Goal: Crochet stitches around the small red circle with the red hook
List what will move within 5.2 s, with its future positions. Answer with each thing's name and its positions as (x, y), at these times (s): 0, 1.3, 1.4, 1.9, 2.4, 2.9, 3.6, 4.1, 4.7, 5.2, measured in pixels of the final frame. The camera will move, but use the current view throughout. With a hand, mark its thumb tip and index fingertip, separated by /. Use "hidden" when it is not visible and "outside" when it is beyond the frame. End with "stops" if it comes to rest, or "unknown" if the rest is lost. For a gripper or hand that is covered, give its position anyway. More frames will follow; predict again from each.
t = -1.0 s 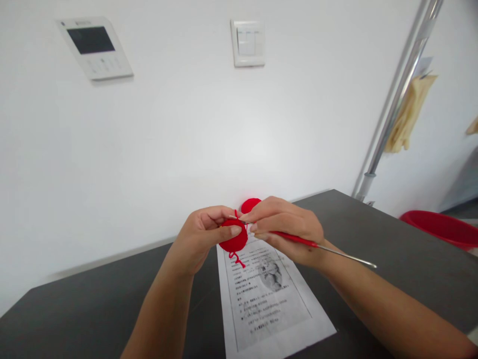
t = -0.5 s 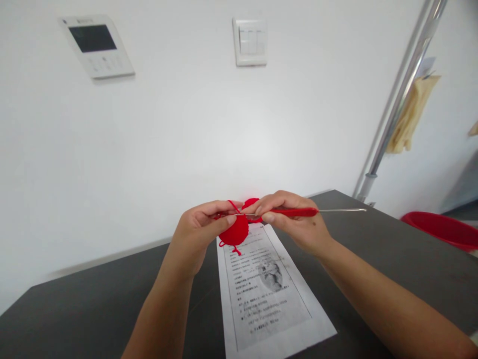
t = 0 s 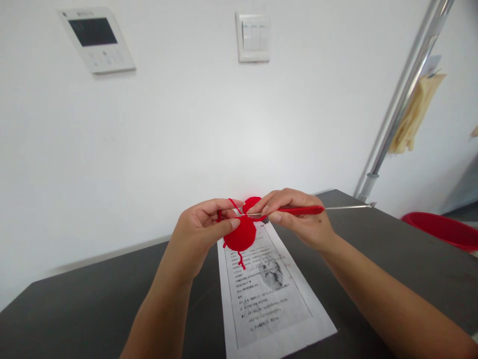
red-handled crochet hook: (302, 210) (301, 246) (300, 253) (294, 246) (281, 236) (299, 204) (295, 232) (275, 248) (297, 235) (307, 233)
small red crocheted circle: (240, 233) (236, 223) (235, 223) (243, 224) (242, 216) (238, 215) (238, 229) (247, 219) (239, 233) (219, 240)
left hand: (245, 220)/(245, 206) (232, 214)/(238, 208) (233, 215)/(238, 209) (247, 212)/(241, 196) (241, 207)/(239, 192) (235, 207)/(238, 197) (244, 214)/(244, 204) (251, 212)/(243, 189) (249, 221)/(256, 202) (234, 230)/(251, 207)
right hand: (266, 218)/(264, 217) (260, 235)/(251, 237) (258, 238)/(249, 238) (255, 228)/(249, 226) (250, 221)/(247, 219) (261, 205)/(262, 210) (254, 227)/(248, 227) (248, 224)/(246, 220) (254, 231)/(250, 230) (265, 237)/(258, 239)

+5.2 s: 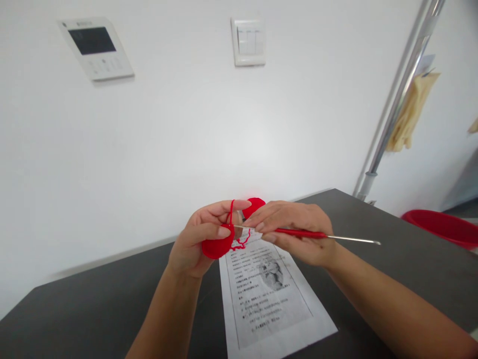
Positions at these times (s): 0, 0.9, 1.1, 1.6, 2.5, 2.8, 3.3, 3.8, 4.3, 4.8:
red-handled crochet hook: (303, 233) (301, 241) (306, 227) (304, 217) (303, 239) (297, 247) (279, 239) (297, 204) (291, 237) (290, 233)
small red crocheted circle: (218, 241) (236, 242) (233, 233) (233, 237) (238, 232) (244, 231) (240, 219) (238, 220) (236, 230) (241, 224)
left hand: (233, 232)/(249, 209) (247, 232)/(247, 209) (242, 223)/(243, 205) (240, 225)/(241, 211) (237, 222)/(248, 223) (247, 218)/(242, 197) (238, 210)/(236, 191) (238, 210)/(238, 204) (242, 218)/(244, 217) (239, 213)/(240, 200)
right hand: (263, 238)/(255, 240) (260, 242)/(251, 244) (264, 230)/(257, 230) (270, 225)/(264, 224) (260, 232)/(253, 238) (255, 230)/(250, 224) (248, 224)/(245, 223) (261, 208)/(261, 211) (254, 234)/(245, 232) (251, 224)/(248, 224)

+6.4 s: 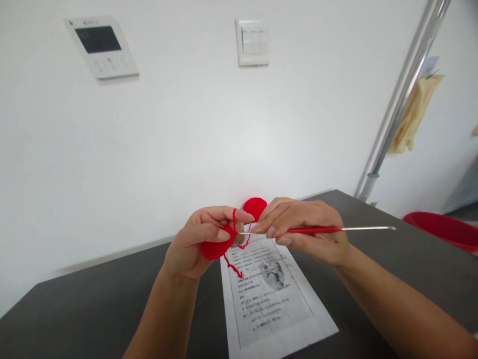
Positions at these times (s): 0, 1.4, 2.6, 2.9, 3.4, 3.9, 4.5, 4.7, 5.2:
red-handled crochet hook: (315, 230) (308, 213) (297, 254) (285, 251) (291, 219) (299, 210) (300, 225) stops
small red crocheted circle: (218, 242) (243, 237) (246, 227) (251, 222) (239, 216) (243, 230) (244, 233) (245, 234) (242, 229)
left hand: (230, 237)/(247, 222) (245, 222)/(245, 210) (251, 216)/(245, 199) (253, 210)/(249, 196) (235, 208)/(239, 206) (246, 219)/(245, 212) (249, 226)/(246, 216) (250, 228)/(246, 216) (248, 218)/(247, 210)
right hand: (275, 244)/(267, 243) (274, 221)/(269, 222) (257, 234)/(251, 226) (254, 224)/(248, 224) (257, 215)/(251, 218) (265, 213)/(264, 213) (260, 228)/(255, 229) (258, 228)/(253, 229) (260, 226)/(256, 226)

